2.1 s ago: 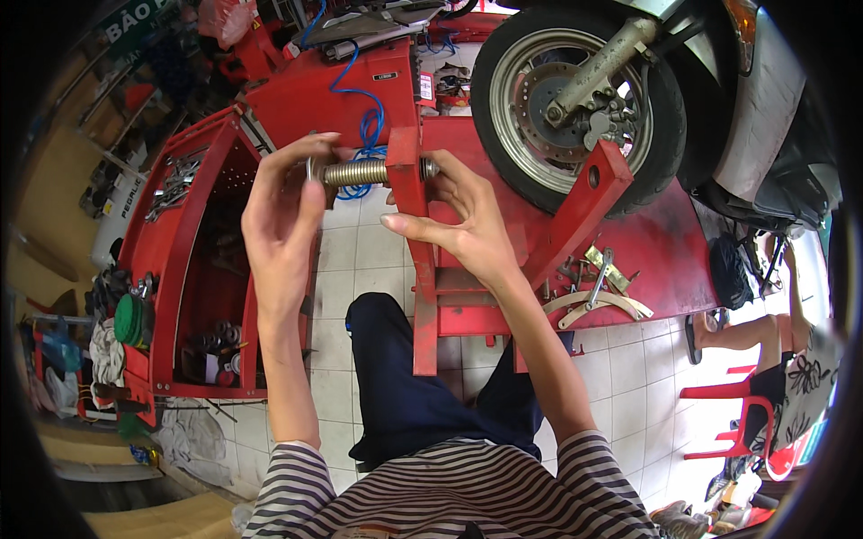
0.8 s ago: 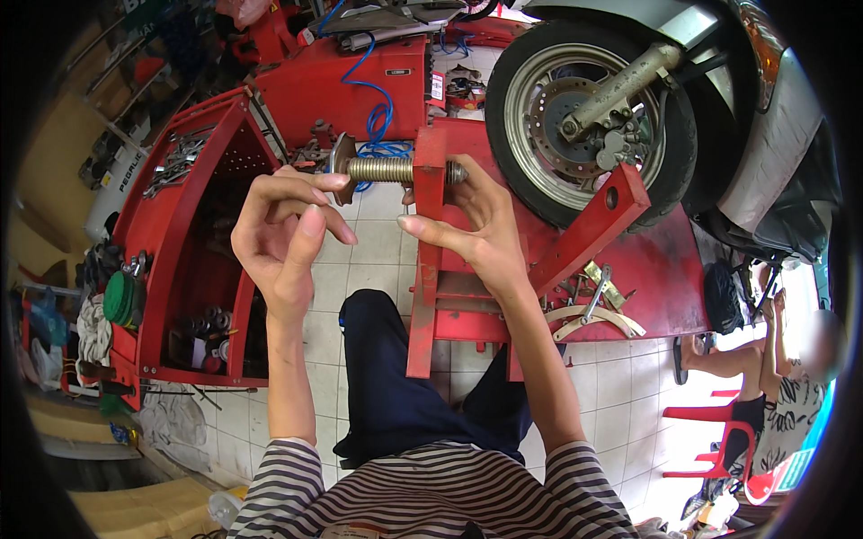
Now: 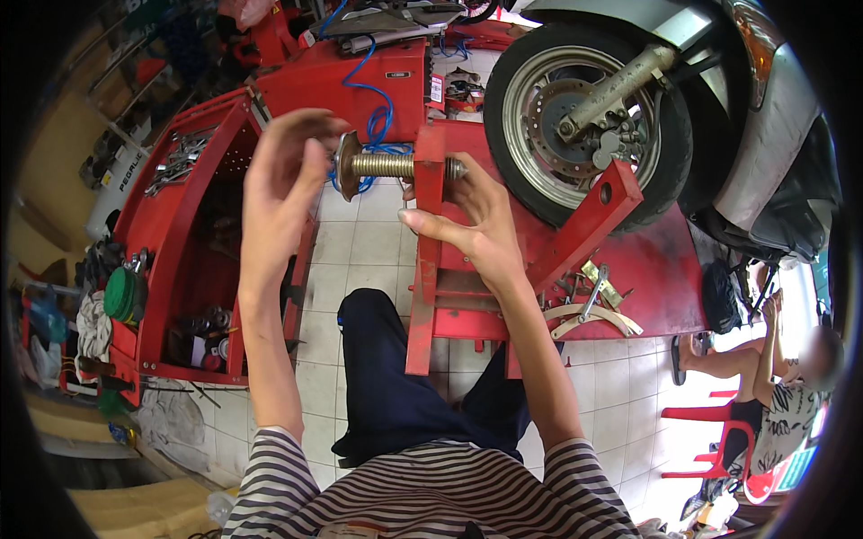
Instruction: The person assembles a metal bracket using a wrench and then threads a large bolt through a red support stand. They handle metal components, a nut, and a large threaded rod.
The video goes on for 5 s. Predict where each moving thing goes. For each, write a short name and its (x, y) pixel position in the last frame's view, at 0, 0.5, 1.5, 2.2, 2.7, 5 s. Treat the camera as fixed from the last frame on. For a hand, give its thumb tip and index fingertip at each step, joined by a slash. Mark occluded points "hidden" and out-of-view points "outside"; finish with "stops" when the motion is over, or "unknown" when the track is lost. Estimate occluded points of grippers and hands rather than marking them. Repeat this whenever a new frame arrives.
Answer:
left hand: (338, 146)/(337, 122) (340, 142)/(350, 130) (363, 181)/(338, 118) (348, 153)/(321, 118) (352, 174)/(319, 127) (366, 173)/(291, 116)

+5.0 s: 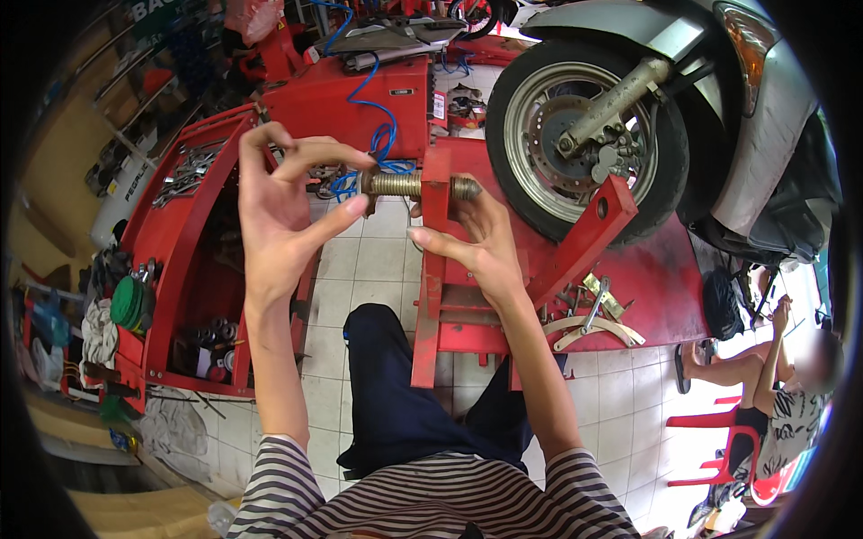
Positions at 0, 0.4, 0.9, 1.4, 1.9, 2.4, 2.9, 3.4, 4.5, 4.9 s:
left hand: (376, 192)/(304, 137) (368, 216)/(307, 152) (391, 224)/(326, 144) (360, 192)/(323, 147) (326, 175)/(319, 131) (337, 203)/(290, 154) (357, 210)/(318, 143) (372, 208)/(362, 142) (387, 200)/(379, 169) (364, 173)/(376, 165)

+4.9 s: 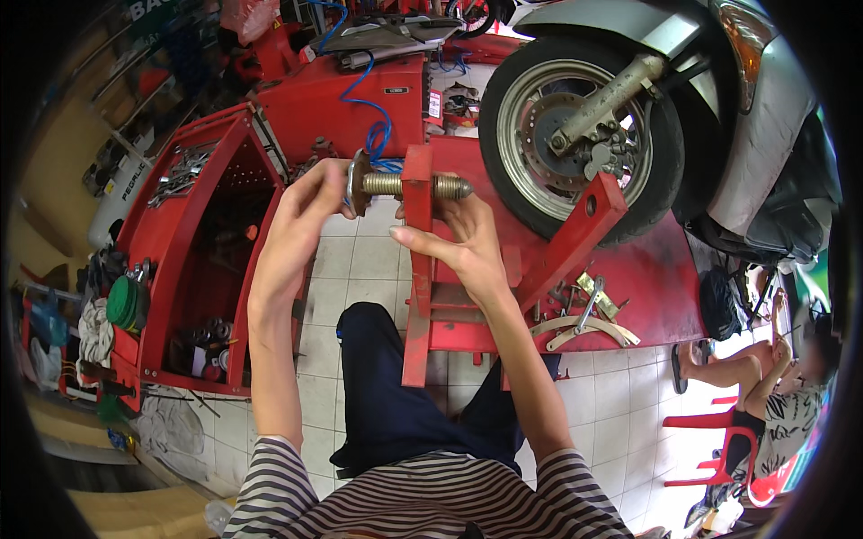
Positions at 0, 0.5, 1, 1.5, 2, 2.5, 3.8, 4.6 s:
left hand: (346, 173)/(359, 164) (362, 201)/(359, 156) (368, 218)/(354, 148) (337, 168)/(369, 155) (311, 176)/(336, 185) (262, 166)/(335, 172) (357, 159)/(363, 187) (346, 203)/(344, 149)

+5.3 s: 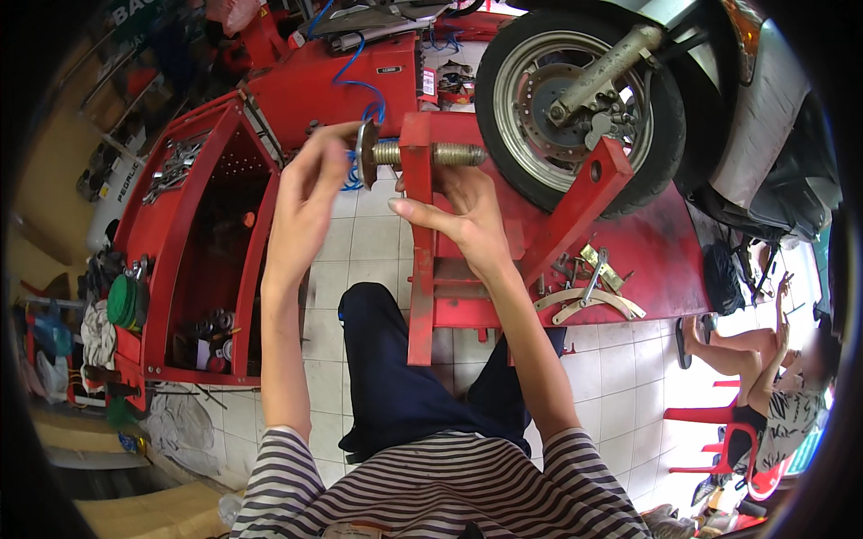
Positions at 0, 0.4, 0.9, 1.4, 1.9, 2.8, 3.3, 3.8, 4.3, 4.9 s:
large threaded bolt with disc handle: (396, 154) (435, 149) stops
large threaded bolt with disc handle: (541, 283) (541, 283) (541, 283) (541, 283) (559, 275) (593, 261) (657, 197) (651, 181) stops
left hand: (360, 152)/(363, 124) (295, 219)/(268, 205) (346, 266)/(353, 275) (367, 274)/(370, 284) (369, 275)/(368, 287) (442, 238)/(405, 178) (454, 200)/(441, 203) stops
right hand: (395, 213)/(407, 160) (400, 230)/(438, 157) (536, 361)/(533, 342) (556, 294)/(566, 279) (529, 255)/(543, 243) (615, 246)/(608, 235) (701, 201)/(677, 170) (694, 183)/(662, 152) (688, 171)/(659, 151) (691, 182)/(657, 164)

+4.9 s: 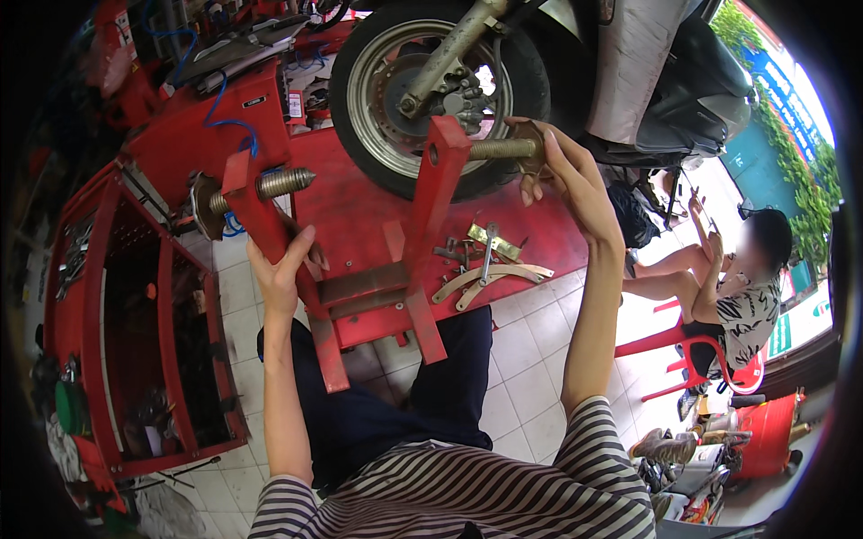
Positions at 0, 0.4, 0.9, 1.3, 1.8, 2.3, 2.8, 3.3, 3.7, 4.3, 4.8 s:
left hand: (308, 230)/(297, 230) (305, 229)/(296, 232) (307, 226)/(294, 230) (307, 227)/(294, 231) (307, 228)/(294, 233) (305, 226)/(291, 231) (466, 196)/(411, 147) (467, 191)/(452, 186) stops
right hand: (549, 133)/(511, 127) (550, 132)/(505, 135) (552, 126)/(506, 138) (542, 148)/(506, 144) (548, 129)/(511, 124) (537, 157)/(509, 145) (543, 122)/(502, 127) (546, 137)/(512, 159) (548, 152)/(515, 131) (547, 146)/(515, 137) (546, 154)/(521, 117)

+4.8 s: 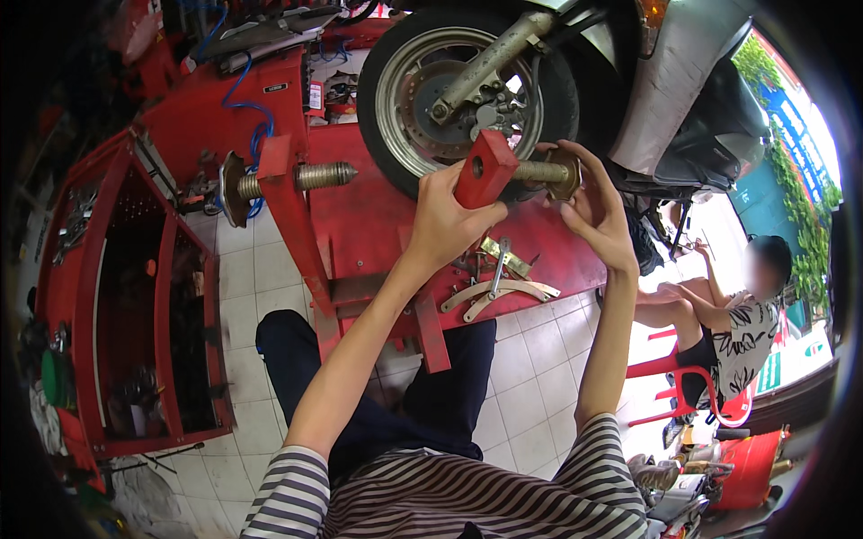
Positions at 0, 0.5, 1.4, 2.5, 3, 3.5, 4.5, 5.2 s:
right hand: (579, 177)/(557, 137) (561, 182)/(540, 149) (547, 198)/(552, 148) (561, 206)/(589, 160) (572, 177)/(566, 135) (589, 171)/(558, 139) (581, 173)/(555, 145) (551, 161)/(535, 141)

